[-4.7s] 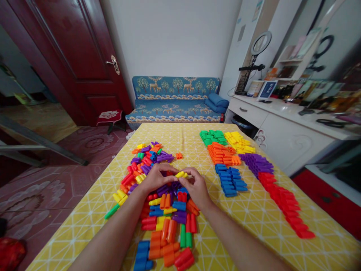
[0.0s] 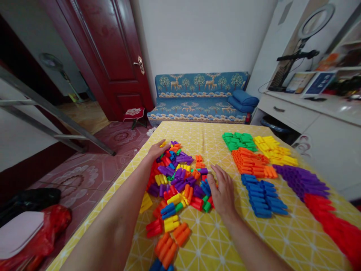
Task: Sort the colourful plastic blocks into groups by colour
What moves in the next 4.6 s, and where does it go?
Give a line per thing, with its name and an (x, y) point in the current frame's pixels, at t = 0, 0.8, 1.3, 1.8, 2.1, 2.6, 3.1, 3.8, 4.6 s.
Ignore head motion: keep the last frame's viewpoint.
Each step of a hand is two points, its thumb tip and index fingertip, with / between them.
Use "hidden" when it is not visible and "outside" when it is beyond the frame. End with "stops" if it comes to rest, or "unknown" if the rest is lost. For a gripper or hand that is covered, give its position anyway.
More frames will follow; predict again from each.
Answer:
purple plastic block: hidden hidden (202, 182) (213, 178) (216, 181) (217, 181) (217, 181) (212, 186) (226, 186)
left hand: (172, 144)/(167, 141) (181, 163)/(186, 160) (196, 185)/(198, 183) (211, 208)/(217, 195) (202, 196)/(204, 194) (202, 195)/(206, 192) stops
right hand: (210, 175)/(211, 166) (197, 188)/(196, 171) (202, 183)/(199, 177) (214, 176)/(211, 171) (215, 179)/(212, 173) (222, 176)/(225, 166) (224, 175)/(227, 167) (214, 189)/(208, 181) (224, 191)/(219, 180)

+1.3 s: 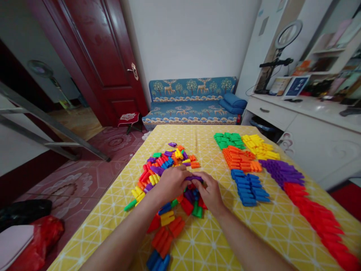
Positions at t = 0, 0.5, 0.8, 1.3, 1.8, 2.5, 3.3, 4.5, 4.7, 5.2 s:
purple plastic block: (195, 178) (205, 174) (208, 177) (209, 177) (209, 177) (205, 182) (217, 181) (296, 176) stops
left hand: (189, 181)/(191, 180) (203, 200)/(208, 189) (195, 191)/(197, 189) (195, 190)/(198, 187) stops
right hand: (194, 179)/(192, 174) (206, 172)/(203, 168) (207, 175)/(204, 171) (213, 172)/(216, 164) (215, 171)/(218, 165) (206, 184)/(201, 178) (215, 186)/(211, 177) (295, 178)/(289, 171) (295, 178)/(290, 172) (288, 174)/(289, 163)

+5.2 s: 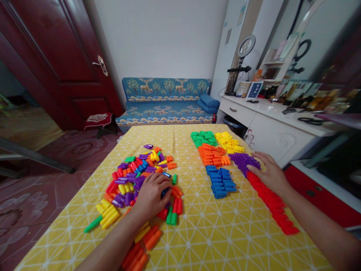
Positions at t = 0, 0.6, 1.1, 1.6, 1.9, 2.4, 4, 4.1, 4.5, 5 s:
orange plastic block: hidden hidden hidden hidden hidden hidden hidden hidden (178, 184) (217, 178)
left hand: (170, 189)/(174, 189) (171, 189)/(174, 189) (171, 190)/(174, 189) (169, 191)/(173, 188) (169, 192)/(176, 180) (172, 194)/(177, 184) (197, 150)/(198, 148) (192, 148)/(190, 142) (162, 174)/(162, 166) (164, 178)/(165, 169)
right hand: (249, 164)/(250, 155) (244, 163)/(249, 149) (218, 173)/(217, 157) (178, 195)/(173, 185) (177, 191)/(176, 183) (175, 196)/(174, 185) unknown

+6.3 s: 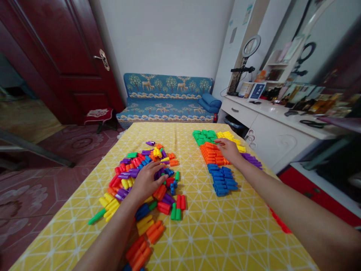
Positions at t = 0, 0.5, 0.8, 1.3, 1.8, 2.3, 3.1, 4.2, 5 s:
red plastic block: hidden (169, 182) (170, 178) (175, 173) (173, 170) (178, 170) (294, 214) (286, 217) (285, 212)
left hand: (167, 175)/(168, 166) (164, 175)/(167, 164) (160, 175)/(167, 166) (174, 166)/(177, 161) (172, 171)/(178, 164) (171, 171)/(176, 168) stops
right hand: (218, 147)/(213, 143) (167, 196)/(167, 175) (175, 180)/(170, 173) (178, 168)/(176, 170) (174, 174)/(175, 170) (177, 176)/(179, 168) (294, 220)/(288, 207) (272, 213)/(290, 199) (275, 212)/(285, 193)

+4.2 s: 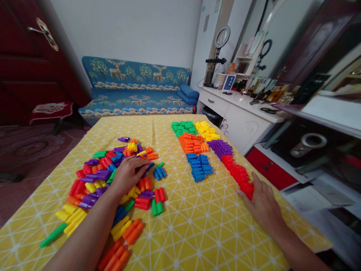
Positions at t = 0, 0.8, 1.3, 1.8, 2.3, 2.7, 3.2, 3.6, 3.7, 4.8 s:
right hand: (240, 187)/(253, 173) (242, 186)/(249, 169) (242, 186)/(247, 169) (237, 189)/(244, 171) (153, 197)/(150, 187) (164, 193)/(150, 190) (158, 206)/(160, 190) (225, 156)/(230, 148) (230, 158)/(241, 151) (229, 163)/(235, 155)

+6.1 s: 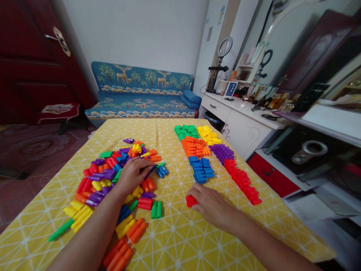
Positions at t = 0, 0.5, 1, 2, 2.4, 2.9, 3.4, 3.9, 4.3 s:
red plastic block: (191, 200) (257, 170) (258, 176) (250, 172) (244, 166) (238, 167) (237, 170) hidden hidden
orange plastic block: (148, 184) (148, 184) (148, 184) (148, 184) (148, 184) (148, 184) (148, 184) (152, 182) (156, 171)
right hand: (194, 207)/(190, 201) (253, 173)/(254, 171) (254, 175)/(255, 176) (249, 171)/(250, 170) (242, 170)/(242, 165) (238, 171)/(234, 166) (209, 179)/(204, 176) (156, 182)/(149, 177) (156, 175)/(152, 173)

